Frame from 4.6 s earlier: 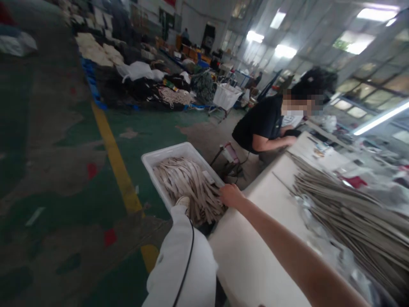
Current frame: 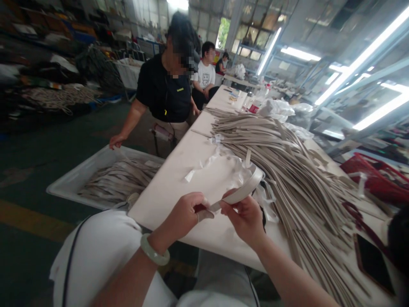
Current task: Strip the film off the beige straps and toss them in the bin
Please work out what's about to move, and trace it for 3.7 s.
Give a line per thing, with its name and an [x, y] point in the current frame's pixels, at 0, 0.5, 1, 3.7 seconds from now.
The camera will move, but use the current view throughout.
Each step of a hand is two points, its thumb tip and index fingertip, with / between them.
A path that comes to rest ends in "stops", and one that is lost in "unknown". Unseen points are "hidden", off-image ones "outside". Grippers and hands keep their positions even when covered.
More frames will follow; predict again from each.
beige strap: [243, 192] [239, 198] [224, 223] [197, 212]
left hand: [214, 213]/[208, 214] [212, 217]/[217, 223] [212, 228]/[216, 232] unknown
right hand: [220, 205]/[223, 206] [215, 208]/[203, 201] [218, 215]/[201, 203] [187, 212]/[188, 218]

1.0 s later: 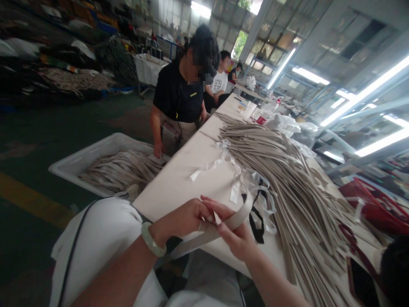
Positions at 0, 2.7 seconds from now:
beige strap: [231, 223] [209, 209]
right hand: [228, 215]/[212, 201] [200, 208]/[198, 214]

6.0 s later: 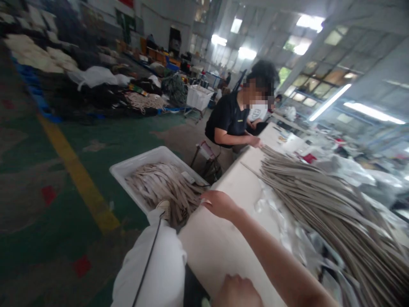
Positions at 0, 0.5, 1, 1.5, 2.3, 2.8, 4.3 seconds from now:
white film strip: [254, 216] [254, 216] [246, 219] [255, 239] outside outside hidden
right hand: [205, 204]/[202, 199] [245, 249]/[238, 230] [257, 217]/[249, 214] [269, 235]/[269, 218] [287, 302]/[283, 295] outside outside

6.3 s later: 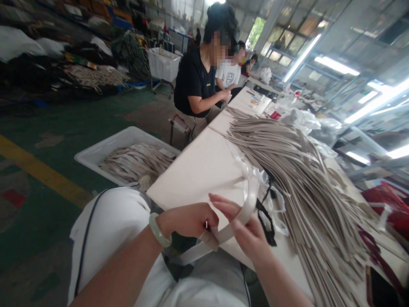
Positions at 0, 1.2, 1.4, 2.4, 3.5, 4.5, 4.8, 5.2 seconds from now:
beige strap: [238, 222] [253, 202] [254, 202] [261, 195] [269, 212] [269, 216] [231, 196] [206, 206]
left hand: [220, 243]/[216, 242] [212, 235]/[215, 233] [212, 235]/[214, 234] [212, 219]/[223, 215] [223, 217]/[221, 218] [205, 247]/[202, 246] [225, 206]/[215, 222] [197, 175]/[202, 189]
right hand: [235, 217]/[218, 205] [244, 195]/[223, 191] [243, 198]/[225, 190] [248, 190]/[228, 185] [248, 205]/[235, 201] unknown

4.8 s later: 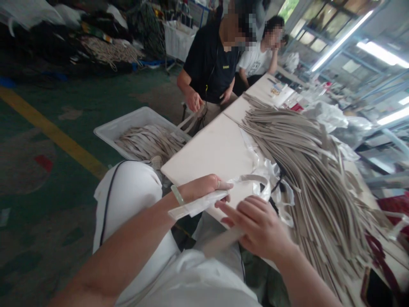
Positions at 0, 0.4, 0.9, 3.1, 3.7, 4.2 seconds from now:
beige strap: [246, 179] [221, 184] [204, 213] hidden hidden hidden
crumpled white film: [258, 216] [258, 216] [258, 216] [258, 216] [258, 216] [231, 190]
left hand: [238, 188]/[227, 202] [216, 154]/[217, 170] [224, 159]/[225, 170] unknown
right hand: [234, 220]/[223, 203] [218, 182]/[224, 195] [231, 158]/[218, 155] [205, 138]/[205, 137] [258, 184]/[264, 174] [219, 213]/[214, 207]

